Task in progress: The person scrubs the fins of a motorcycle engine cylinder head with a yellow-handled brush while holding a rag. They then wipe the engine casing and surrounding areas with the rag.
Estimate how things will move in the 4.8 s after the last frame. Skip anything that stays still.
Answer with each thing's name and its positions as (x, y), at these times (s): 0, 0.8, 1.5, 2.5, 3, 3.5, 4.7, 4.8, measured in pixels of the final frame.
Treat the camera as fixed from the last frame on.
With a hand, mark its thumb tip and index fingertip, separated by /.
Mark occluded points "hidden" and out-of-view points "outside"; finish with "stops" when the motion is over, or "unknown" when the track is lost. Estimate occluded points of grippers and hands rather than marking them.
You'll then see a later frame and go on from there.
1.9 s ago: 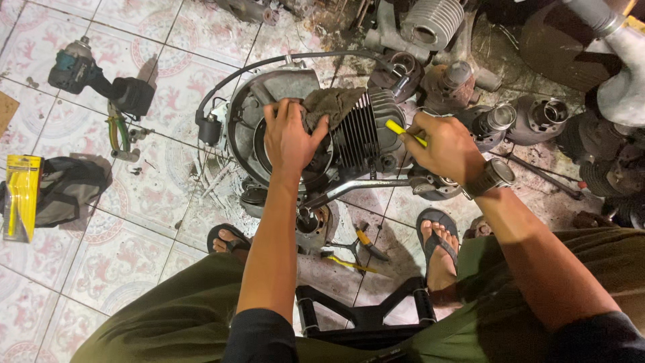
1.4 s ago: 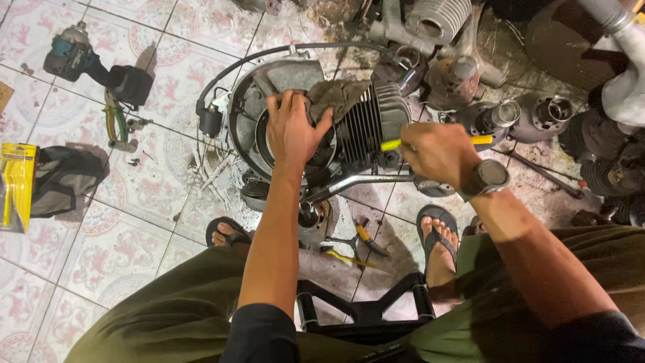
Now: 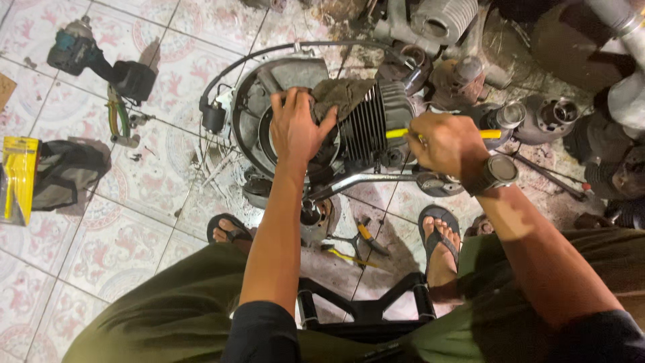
yellow-handled brush: (441, 134) (452, 146) (445, 142) (440, 143) (438, 146) (445, 143) (442, 121) (451, 124)
right hand: (411, 139)/(419, 140) (428, 156)/(430, 154) (419, 153)/(426, 154) (411, 153)/(417, 150) (410, 155)/(418, 153) (417, 152)/(422, 151) (410, 127)/(419, 125) (417, 125)/(426, 124)

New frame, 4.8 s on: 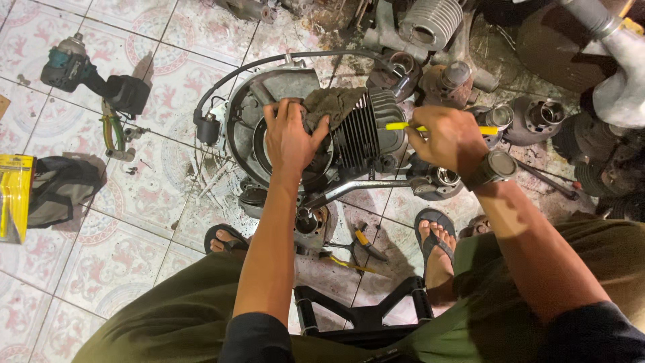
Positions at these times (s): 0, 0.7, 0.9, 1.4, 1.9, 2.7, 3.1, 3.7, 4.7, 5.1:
yellow-handled brush: (440, 128) (444, 108) (433, 108) (442, 108) (435, 111) (436, 110) (428, 111) (426, 112) (425, 111) (436, 111)
right hand: (408, 130)/(417, 129) (417, 115)/(425, 115) (403, 120)/(410, 121) (415, 119)/(424, 118) (408, 119)/(413, 117) (408, 120)/(415, 118) (401, 122)/(406, 124) (398, 118)/(403, 123) (396, 119)/(401, 124) (404, 119)/(410, 117)

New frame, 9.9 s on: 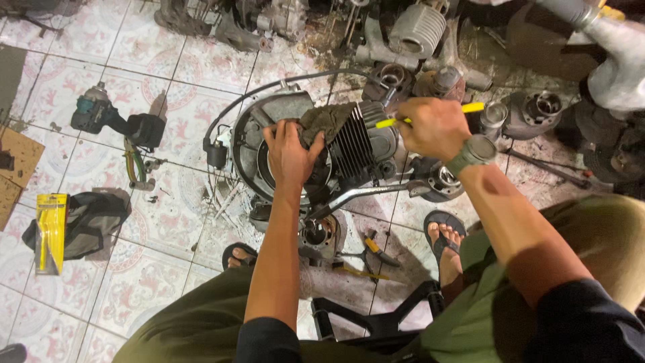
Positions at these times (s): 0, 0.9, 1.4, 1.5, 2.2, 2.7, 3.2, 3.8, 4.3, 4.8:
yellow-handled brush: (428, 116) (427, 120) (435, 129) (423, 128) (427, 137) (426, 152) (419, 150) (416, 145) (426, 154) (417, 144)
right hand: (400, 125)/(405, 125) (399, 128)/(402, 126) (407, 131)/(418, 129) (396, 130)/(401, 133) (402, 133)/(409, 134) (408, 144)/(412, 144) (406, 142)/(407, 142) (401, 136)/(404, 136) (406, 147)/(410, 150) (399, 135)/(401, 137)

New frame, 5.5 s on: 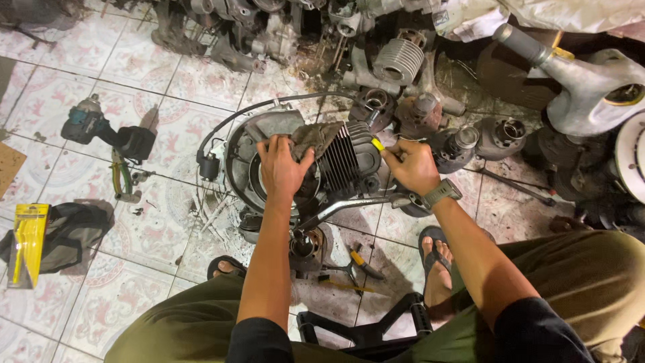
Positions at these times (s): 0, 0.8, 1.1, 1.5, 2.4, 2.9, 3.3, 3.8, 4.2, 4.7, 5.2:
yellow-handled brush: (400, 162) (406, 167) (409, 164) (412, 160) (413, 146) (402, 136) (400, 133) (413, 131) (400, 131) (405, 129) (410, 129)
right hand: (384, 154)/(388, 155) (389, 162)/(394, 165) (389, 156)/(393, 158) (389, 155)/(392, 155) (387, 148)/(393, 146) (376, 144)/(379, 141) (373, 141)/(375, 139) (384, 138)/(389, 137) (372, 141)/(377, 141) (377, 139)/(386, 139) (381, 138)/(387, 137)

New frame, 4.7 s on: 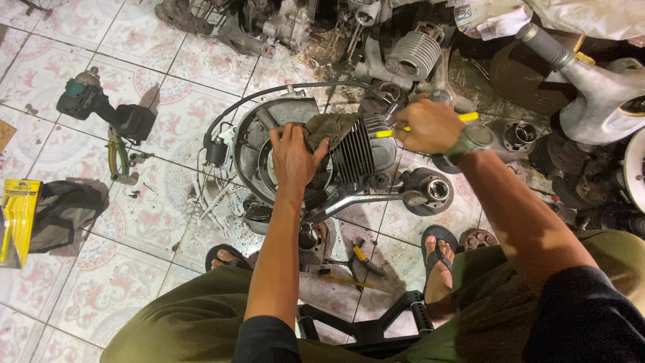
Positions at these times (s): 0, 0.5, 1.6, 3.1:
yellow-handled brush: (426, 125) (431, 126) (438, 170) (424, 184)
right hand: (397, 134)/(405, 134) (400, 133)/(406, 133) (414, 168)/(416, 167) (402, 185)/(407, 183)

